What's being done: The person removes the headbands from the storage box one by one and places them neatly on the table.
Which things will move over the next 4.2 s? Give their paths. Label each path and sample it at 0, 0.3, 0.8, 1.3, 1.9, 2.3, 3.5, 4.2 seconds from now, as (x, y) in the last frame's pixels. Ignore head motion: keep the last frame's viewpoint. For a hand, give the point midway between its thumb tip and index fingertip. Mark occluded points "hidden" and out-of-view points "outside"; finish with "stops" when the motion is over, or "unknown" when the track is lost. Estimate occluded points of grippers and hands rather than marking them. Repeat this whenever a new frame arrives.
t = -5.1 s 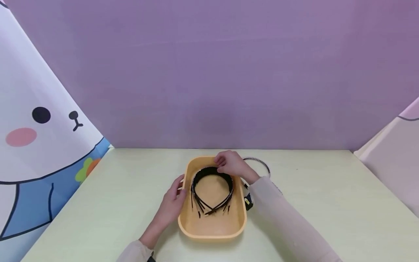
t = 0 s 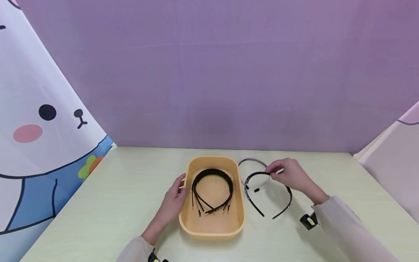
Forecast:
black textured headband: (268, 194) (269, 199) (268, 207) (265, 213) (265, 216) stops
right hand: (269, 174) (269, 179) (268, 185) (265, 191) (264, 196) (265, 196) (264, 194) (260, 184)

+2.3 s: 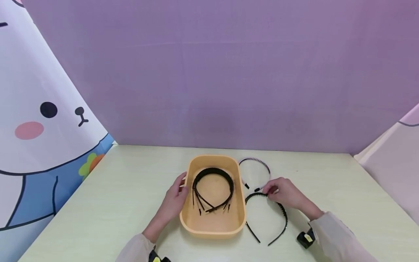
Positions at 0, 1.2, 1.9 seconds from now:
right hand: (265, 196) (264, 194) (260, 184)

